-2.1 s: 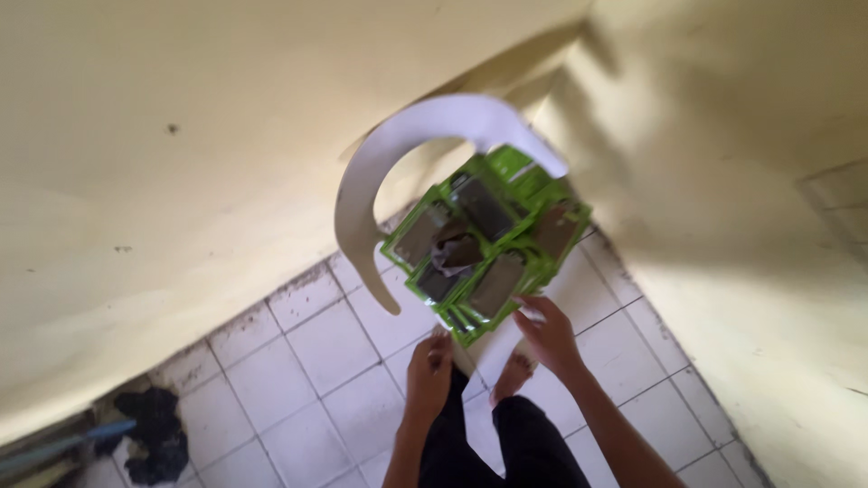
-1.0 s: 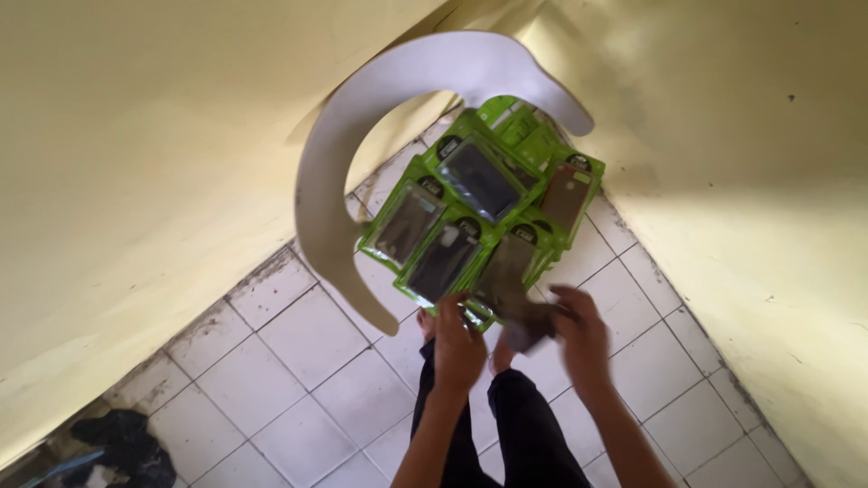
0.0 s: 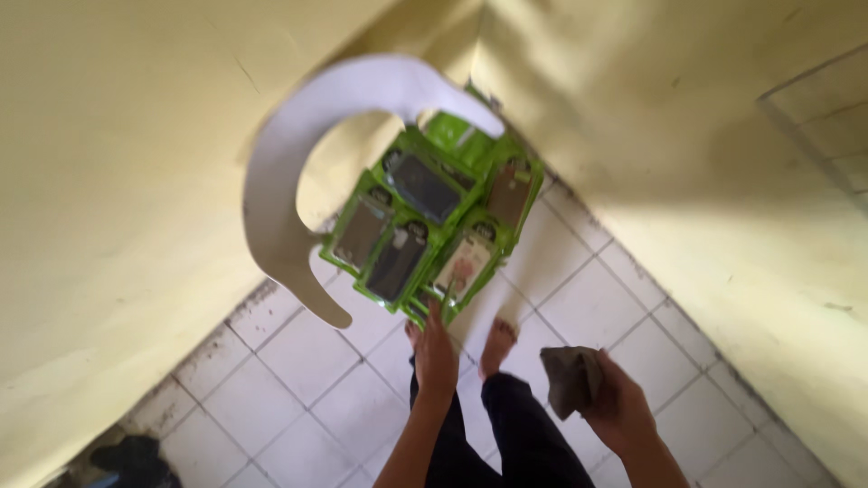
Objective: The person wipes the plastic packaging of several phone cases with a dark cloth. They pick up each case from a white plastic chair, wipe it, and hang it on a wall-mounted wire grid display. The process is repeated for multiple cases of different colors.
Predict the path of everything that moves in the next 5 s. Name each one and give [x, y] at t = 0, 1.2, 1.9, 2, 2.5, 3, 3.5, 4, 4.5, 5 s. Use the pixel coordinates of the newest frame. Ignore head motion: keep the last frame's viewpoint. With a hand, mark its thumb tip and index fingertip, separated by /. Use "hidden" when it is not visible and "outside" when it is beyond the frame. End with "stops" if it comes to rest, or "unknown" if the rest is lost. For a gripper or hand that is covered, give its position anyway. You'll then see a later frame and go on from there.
dark wiping cloth: [571, 380] outside hidden outside hidden outside hidden outside [289, 480] [391, 266]
green package with grey phone case: [431, 306] outside outside outside outside outside outside outside [256, 349] [268, 332]
left hand: [440, 338]/[433, 301] outside outside outside outside/[807, 487] outside/[800, 446] outside/[608, 433] [233, 426]/[353, 365] [197, 307]/[256, 275] [232, 302]/[280, 286]
right hand: [603, 350]/[575, 350] outside outside outside unknown

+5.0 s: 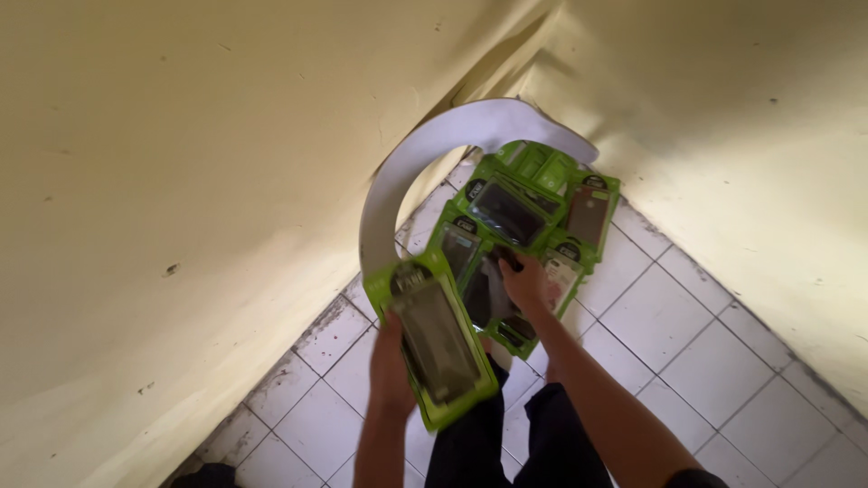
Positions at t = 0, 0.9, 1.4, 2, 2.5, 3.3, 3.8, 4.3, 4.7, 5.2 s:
dark wiping cloth: [494, 281] [547, 299] hidden hidden hidden hidden [496, 264] [532, 271] [662, 270] [689, 276]
green package with grey phone case: [431, 339] [606, 319] outside hidden hidden hidden hidden hidden hidden hidden
green package with white and pink cartoon case: [557, 281] [557, 281] [557, 281] [557, 281] [557, 281] [557, 281] [557, 281] [557, 281] [557, 281] [577, 295]
left hand: [387, 314]/[419, 300] [663, 300]/[658, 257] unknown
right hand: [501, 262]/[510, 259] [795, 362]/[800, 304] unknown

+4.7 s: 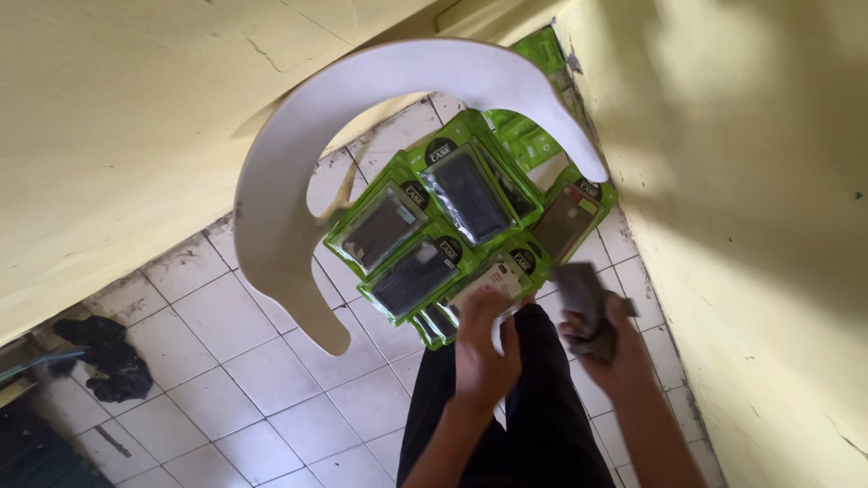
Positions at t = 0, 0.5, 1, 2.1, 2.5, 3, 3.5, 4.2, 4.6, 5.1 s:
dark wiping cloth: [583, 309] [610, 314] [595, 342] hidden hidden hidden outside outside hidden outside
green package with white and pink cartoon case: [488, 285] [490, 283] [483, 270] outside outside outside outside outside outside outside
left hand: [510, 314]/[511, 300] [510, 312]/[516, 273] [486, 292]/[496, 257] outside outside outside outside outside unknown
right hand: [610, 298]/[588, 290] [630, 304]/[616, 297] [620, 333]/[597, 317] outside unknown

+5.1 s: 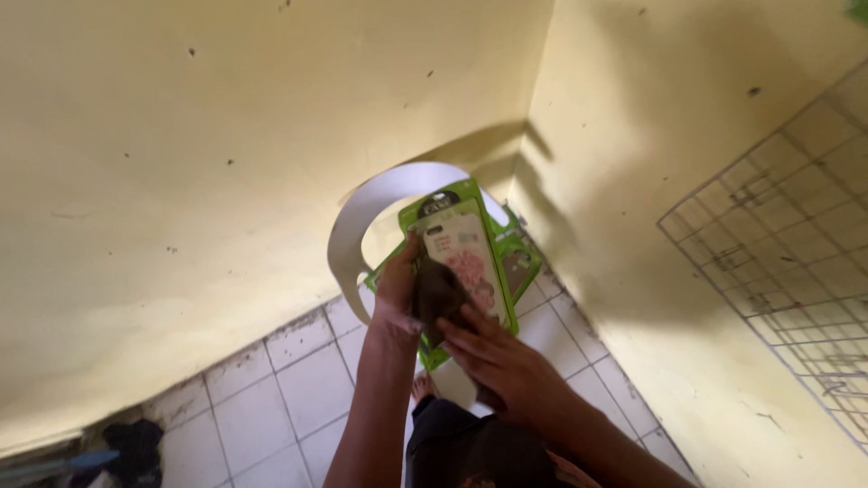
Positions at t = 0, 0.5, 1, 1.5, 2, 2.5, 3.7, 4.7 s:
dark wiping cloth: [442, 306] [465, 240] [423, 231] [709, 400] stops
green package with white and pink cartoon case: [458, 271] [386, 265] [380, 303] [401, 291] [682, 222] outside outside outside
left hand: [413, 237]/[453, 239] [349, 246]/[378, 238] [357, 277]/[383, 284] [405, 259]/[418, 271] [681, 171]/[694, 181] unknown
right hand: [477, 384]/[443, 340] [489, 277]/[481, 257] [423, 286]/[432, 257] [443, 282]/[465, 265] [718, 266]/[826, 214] unknown

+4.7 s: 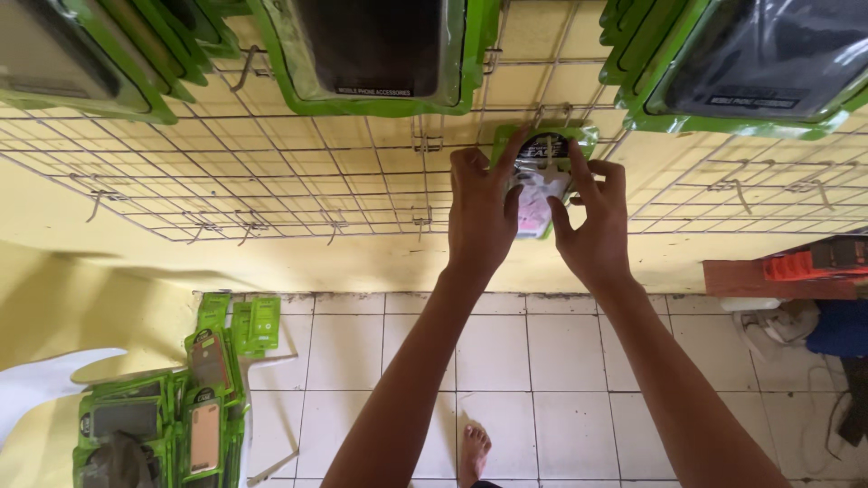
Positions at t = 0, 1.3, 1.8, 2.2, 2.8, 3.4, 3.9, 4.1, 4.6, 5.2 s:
dark wiping cloth: [119, 461] [119, 461] [119, 461] outside [259, 423] [284, 425] [193, 485] outside outside outside
green package with black phone case: outside outside outside outside [229, 475] [242, 478] outside outside outside outside
left hand: [516, 194]/[521, 129] outside outside outside outside outside outside outside outside outside
right hand: [550, 201]/[571, 141] outside/[181, 474] outside outside/[181, 480] [234, 426]/[221, 416] [265, 420]/[268, 412] outside/[190, 460] outside outside outside

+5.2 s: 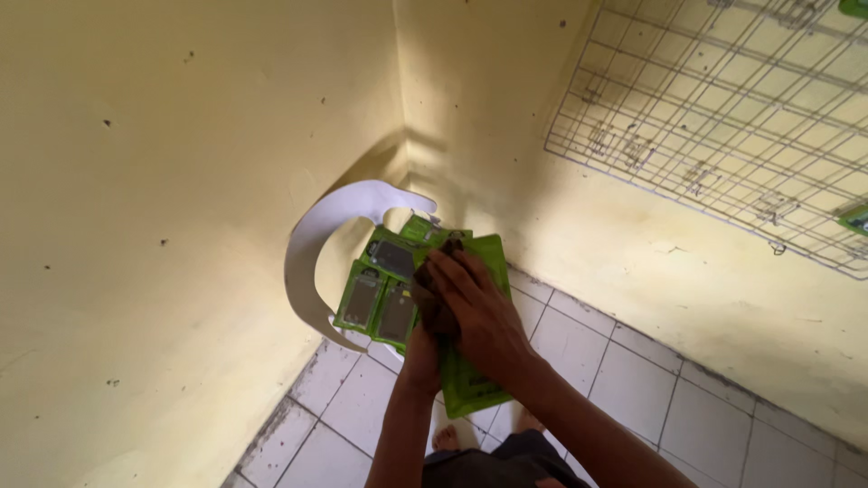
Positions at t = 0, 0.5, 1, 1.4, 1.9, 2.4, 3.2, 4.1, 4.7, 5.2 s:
dark wiping cloth: [441, 287] [550, 262] [457, 255] [428, 362] [474, 292] [501, 301] [431, 284] [427, 413] [440, 286] [396, 306]
green package with black phone case: [472, 328] [461, 336] [472, 334] [440, 273] [456, 292] [482, 307] [450, 335] [406, 286] [394, 365] [416, 372]
left hand: [428, 301]/[455, 285] [431, 312]/[449, 294] [433, 277]/[467, 264] [391, 236]/[425, 228] [407, 255]/[432, 236] [439, 283]/[417, 258] [406, 277]/[445, 272] [355, 248]/[384, 242] [338, 332]/[360, 318] [360, 343]/[383, 328]
right hand: [452, 311]/[434, 259] [562, 258]/[559, 239] [487, 294]/[465, 228] [463, 388]/[429, 344] [495, 322]/[473, 296] [492, 311]/[482, 262] [462, 309]/[417, 259] [454, 431]/[410, 411] [439, 282]/[434, 267] [413, 323]/[393, 301]

